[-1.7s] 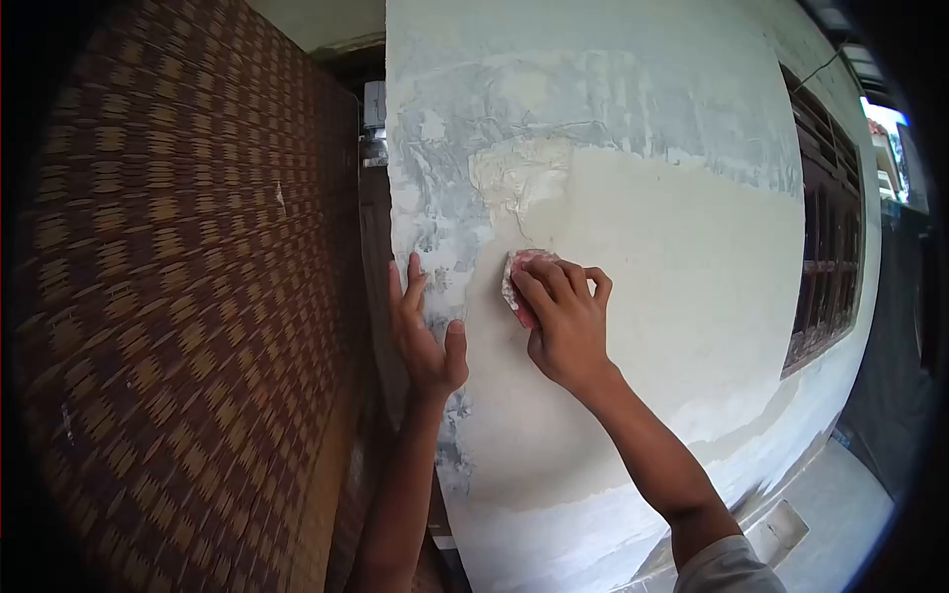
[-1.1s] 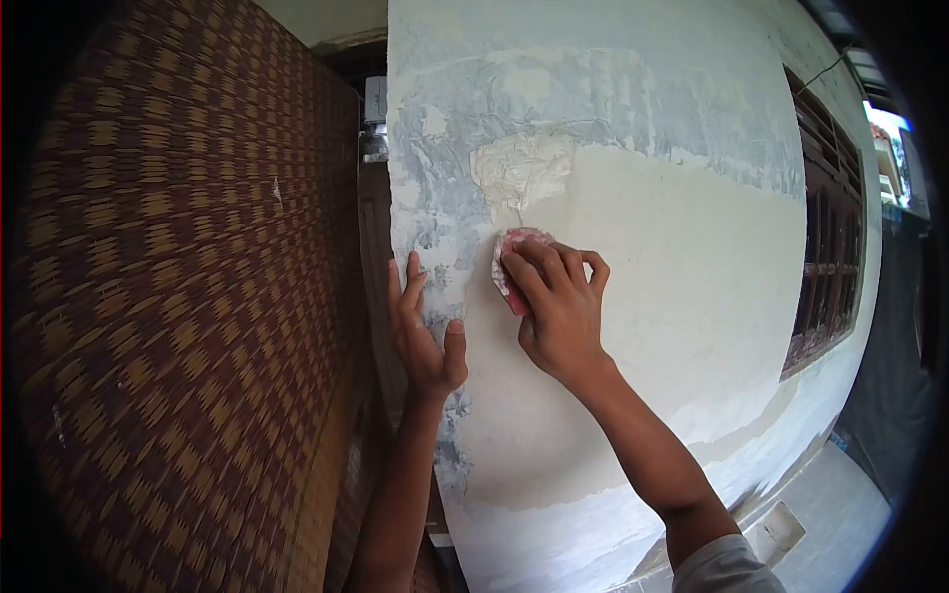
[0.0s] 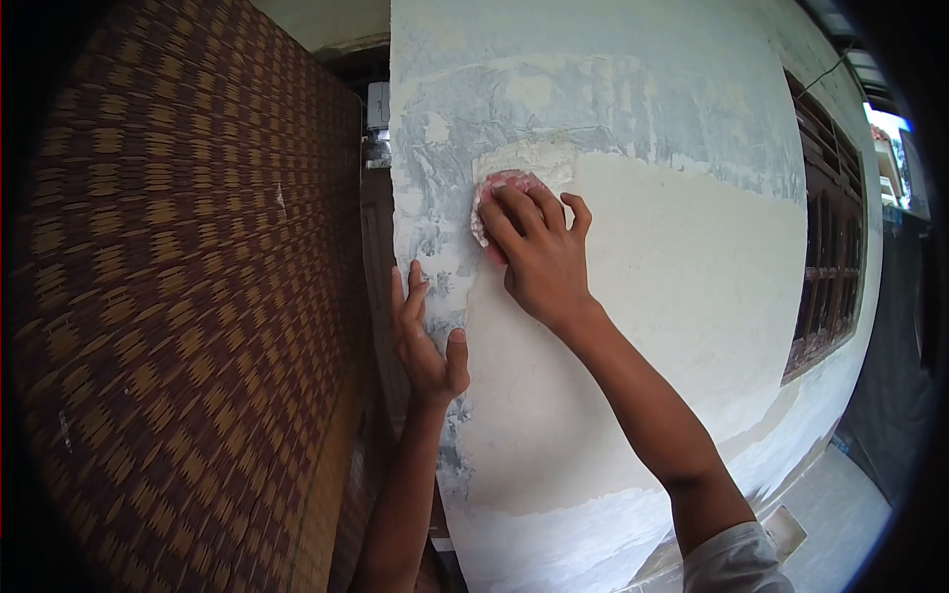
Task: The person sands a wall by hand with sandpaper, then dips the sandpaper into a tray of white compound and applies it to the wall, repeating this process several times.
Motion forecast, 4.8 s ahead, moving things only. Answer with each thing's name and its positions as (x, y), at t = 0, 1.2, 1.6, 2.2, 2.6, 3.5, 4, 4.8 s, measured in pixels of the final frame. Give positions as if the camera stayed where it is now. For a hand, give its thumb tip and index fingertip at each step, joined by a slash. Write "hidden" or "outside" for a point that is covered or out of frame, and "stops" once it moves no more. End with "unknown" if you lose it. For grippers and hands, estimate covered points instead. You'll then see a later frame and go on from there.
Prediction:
red sandpaper piece smeared with white compound: (504, 208) (544, 202) (536, 224) (530, 221) (549, 217) (518, 283) (518, 270) (519, 291)
right hand: (511, 237)/(487, 207) (561, 228)/(538, 186) (554, 255)/(526, 216) (554, 246)/(524, 212) (570, 245)/(541, 205) (512, 318)/(492, 294) (511, 307)/(492, 281) (513, 327)/(496, 302)

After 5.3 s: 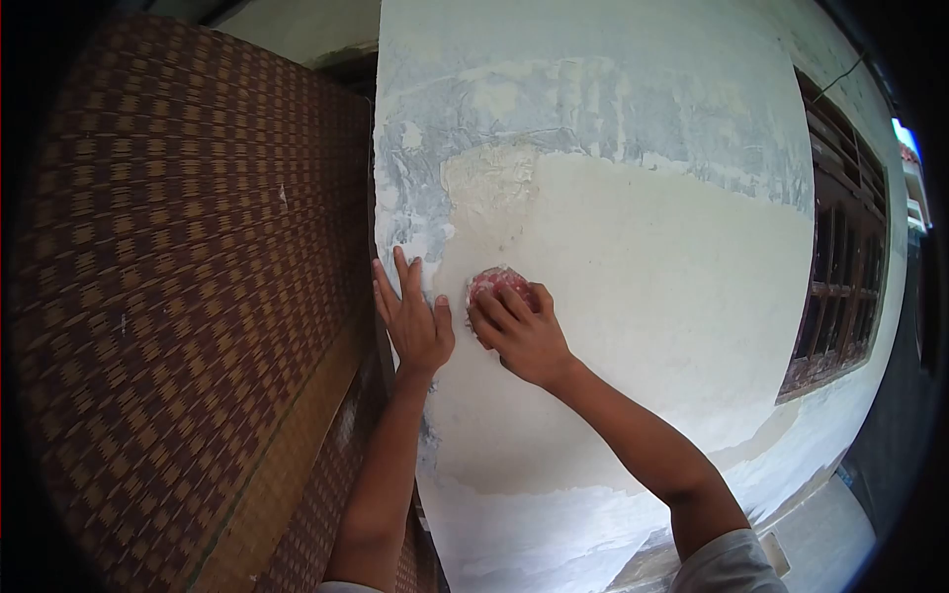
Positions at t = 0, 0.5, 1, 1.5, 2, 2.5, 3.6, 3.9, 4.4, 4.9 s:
red sandpaper piece smeared with white compound: (497, 295) (515, 290) (518, 258) (523, 231) (517, 224) (511, 216) (513, 199) (514, 242) (488, 235) (478, 204)
right hand: (486, 325)/(475, 299) (503, 325)/(495, 306) (508, 300)/(501, 278) (516, 267)/(500, 239) (516, 256)/(498, 223) (514, 243)/(497, 213) (510, 230)/(494, 198) (511, 274)/(492, 243) (477, 267)/(464, 238) (474, 235)/(454, 203)

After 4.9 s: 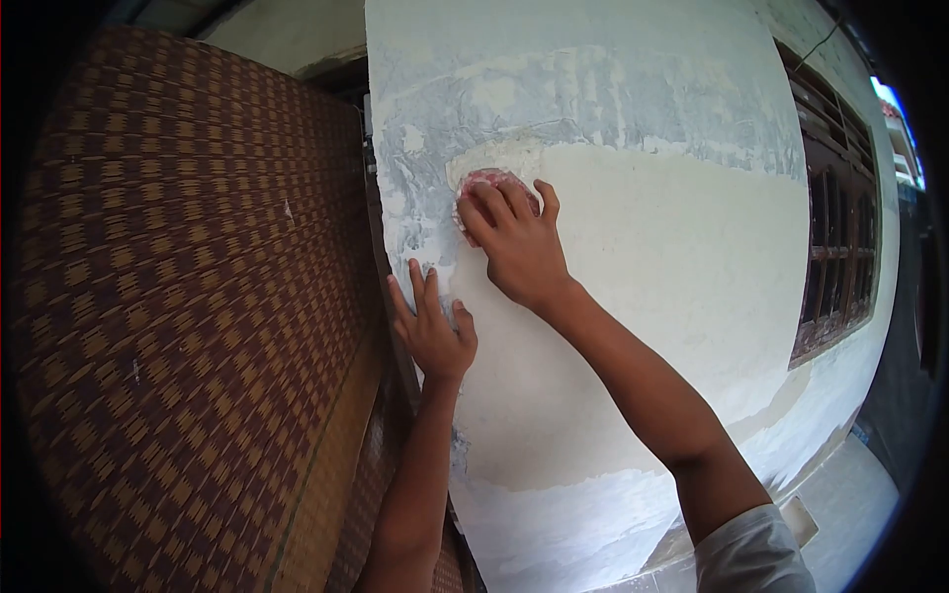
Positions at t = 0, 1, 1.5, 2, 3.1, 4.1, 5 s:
red sandpaper piece smeared with white compound: (491, 202) (626, 392) (769, 548) (790, 562) (783, 522) (777, 535) (797, 522)
left hand: (455, 303)/(430, 269) (542, 405)/(513, 371) (742, 548)/(753, 521) (758, 561)/(771, 538) (766, 527)/(776, 511) (762, 526)/(772, 511) (784, 506)/(787, 488)
right hand: (489, 234)/(466, 203) (621, 422)/(609, 399) (758, 555)/(764, 541) (783, 568)/(789, 558) (779, 527)/(782, 518) (773, 539)/(775, 532) (802, 520)/(799, 518)

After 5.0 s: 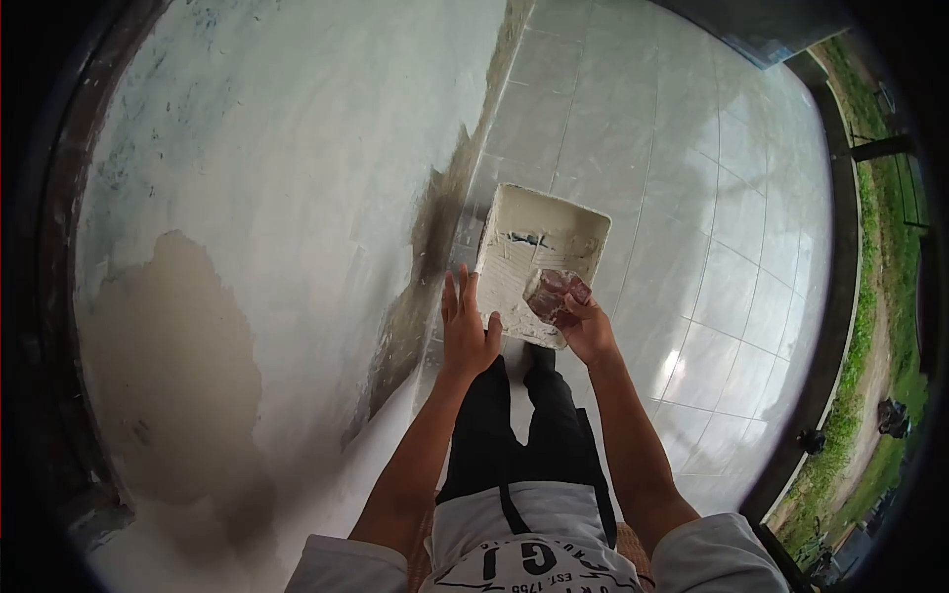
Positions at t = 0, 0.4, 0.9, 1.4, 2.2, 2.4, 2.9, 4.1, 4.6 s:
red sandpaper piece smeared with white compound: (556, 296) (476, 323) outside outside hidden hidden hidden hidden hidden
left hand: (495, 314)/(471, 273) (437, 400)/(370, 369) outside unknown
right hand: (566, 293)/(557, 276) (502, 316)/(462, 285) outside unknown

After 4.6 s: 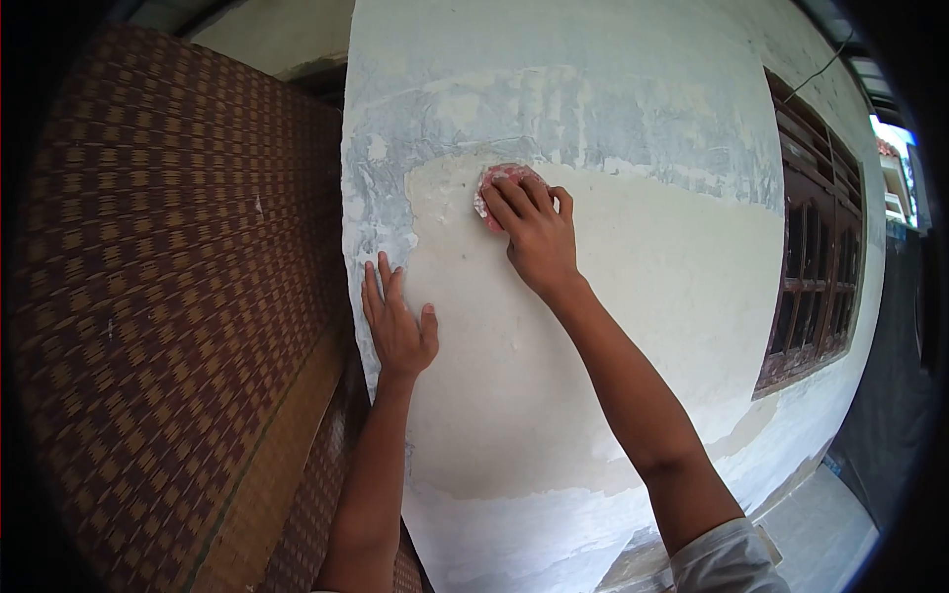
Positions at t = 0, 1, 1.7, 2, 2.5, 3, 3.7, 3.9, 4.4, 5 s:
red sandpaper piece smeared with white compound: (504, 194) (504, 200) (504, 230) (517, 235) (523, 244) (526, 255) (527, 201) (519, 278) (511, 264) (522, 282)
right hand: (521, 224)/(491, 193) (516, 232)/(487, 201) (510, 258)/(486, 227) (527, 266)/(499, 232) (532, 274)/(505, 239) (536, 285)/(508, 247) (537, 230)/(512, 188) (525, 309)/(501, 272) (520, 294)/(496, 262) (530, 309)/(502, 282)

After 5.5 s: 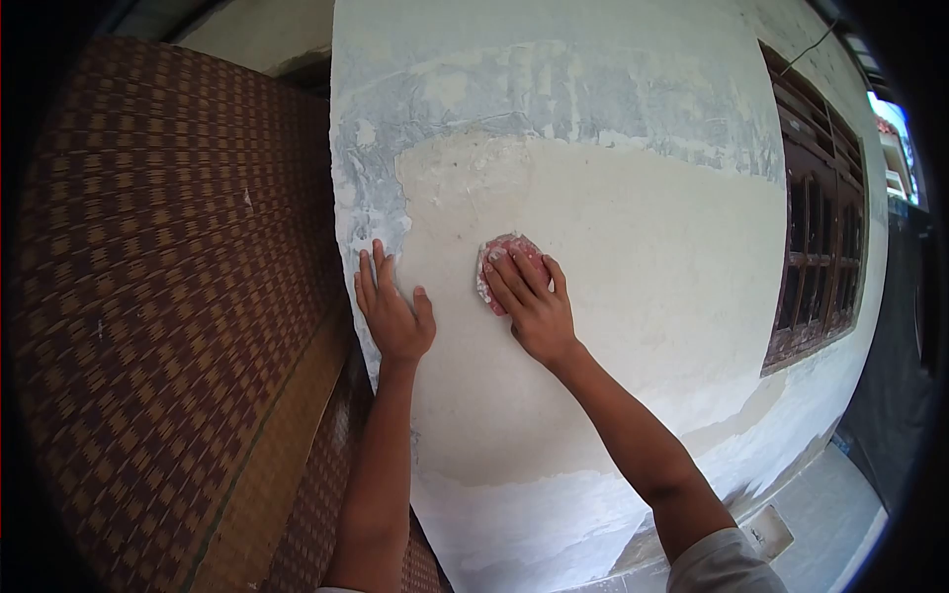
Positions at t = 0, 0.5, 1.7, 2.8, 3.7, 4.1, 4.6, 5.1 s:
red sandpaper piece smeared with white compound: (510, 270) (499, 259) (508, 236) (496, 170) (481, 229) (465, 256) (483, 245) (501, 233)
right hand: (518, 291)/(492, 261) (506, 289)/(477, 257) (515, 265)/(486, 227) (507, 209)/(477, 170) (493, 261)/(465, 222) (473, 289)/(443, 257) (493, 275)/(462, 241) (514, 262)/(479, 226)

